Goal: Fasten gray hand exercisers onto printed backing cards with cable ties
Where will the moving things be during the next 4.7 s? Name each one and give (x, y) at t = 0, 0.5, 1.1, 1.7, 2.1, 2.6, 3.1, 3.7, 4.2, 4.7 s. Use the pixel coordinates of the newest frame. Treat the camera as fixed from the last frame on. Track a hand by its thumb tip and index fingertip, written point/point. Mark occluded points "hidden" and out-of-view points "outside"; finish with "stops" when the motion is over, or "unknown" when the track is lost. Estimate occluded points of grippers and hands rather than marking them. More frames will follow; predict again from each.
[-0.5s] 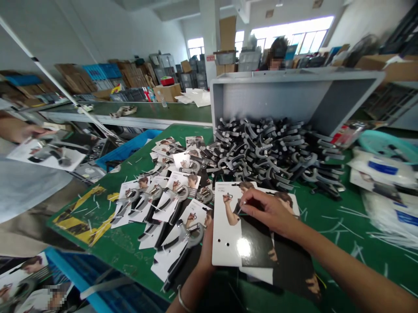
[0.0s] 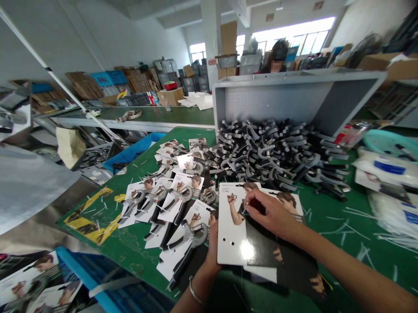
printed backing card: (247, 224) (249, 228) (251, 225) (251, 226) (251, 226) (250, 225) (252, 225) (254, 219) stops
white cable tie: (246, 208) (250, 209) (246, 208) (247, 207) (246, 207) (245, 206) (246, 205) (250, 199) stops
right hand: (247, 206)/(247, 207) (254, 206)/(252, 206) (258, 211)/(249, 215) (260, 214)/(249, 215) (259, 212)/(248, 214) (258, 214)/(246, 213) (259, 210)/(248, 210) (260, 206)/(253, 204) stops

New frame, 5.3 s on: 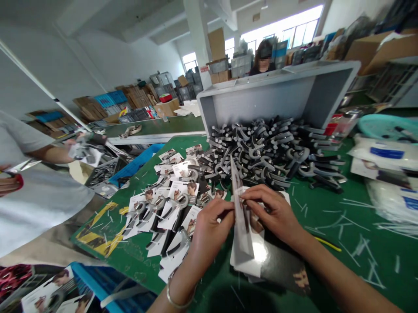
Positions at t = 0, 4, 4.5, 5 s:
printed backing card: (240, 213) (257, 214) (247, 218) (249, 219)
white cable tie: (236, 202) (264, 203) hidden hidden
white cable tie: hidden (319, 219) (229, 199) (234, 196)
left hand: (236, 213)/(242, 211) (234, 211)/(231, 204) (226, 213)/(229, 207) (229, 216)/(227, 214)
right hand: (250, 204)/(243, 201) (325, 219)/(319, 220) (234, 194)/(235, 196) (232, 204)/(231, 206)

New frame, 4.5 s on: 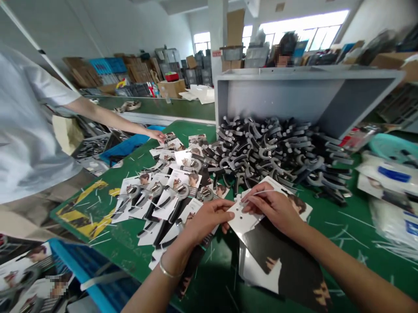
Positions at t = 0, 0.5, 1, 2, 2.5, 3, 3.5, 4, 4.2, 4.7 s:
printed backing card: (263, 223) (260, 224) (259, 221) (260, 222) (258, 222) (268, 232) stops
white cable tie: hidden hidden hidden hidden (270, 213) (271, 221) (270, 223) (269, 226) (269, 227) (270, 221)
white cable tie: (250, 201) (254, 198) (249, 207) (248, 216) (250, 231) (271, 258) stops
gray hand exerciser: hidden hidden hidden hidden hidden (330, 189) (278, 226) (280, 237) stops
left hand: (238, 214)/(238, 207) (236, 216)/(233, 213) (231, 227)/(236, 225) (239, 226)/(227, 205) (234, 222)/(228, 214) (244, 252)/(234, 228) (257, 208)/(260, 196) (260, 207)/(268, 203) (272, 218)/(277, 216) (270, 215)/(275, 214)
right hand: (250, 195)/(249, 197) (243, 205)/(241, 207) (247, 200)/(245, 201) (247, 222)/(242, 217) (310, 198)/(301, 193) (343, 200)/(345, 201) (307, 230)/(282, 203) (297, 254)/(286, 239) (277, 236)/(276, 239) (278, 228)/(277, 236)

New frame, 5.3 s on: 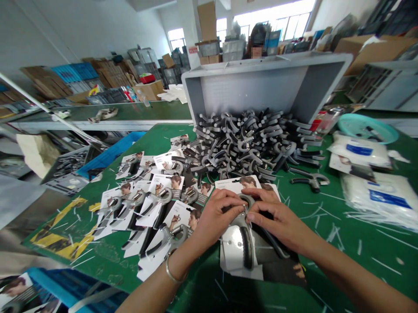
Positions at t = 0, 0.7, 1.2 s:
white cable tie: (246, 211) (247, 212) (252, 224)
left hand: (244, 208)/(248, 206) (245, 211)/(250, 210) (267, 239)/(269, 244)
right hand: (248, 214)/(249, 222) (248, 213)/(248, 220) (248, 206)/(242, 194)

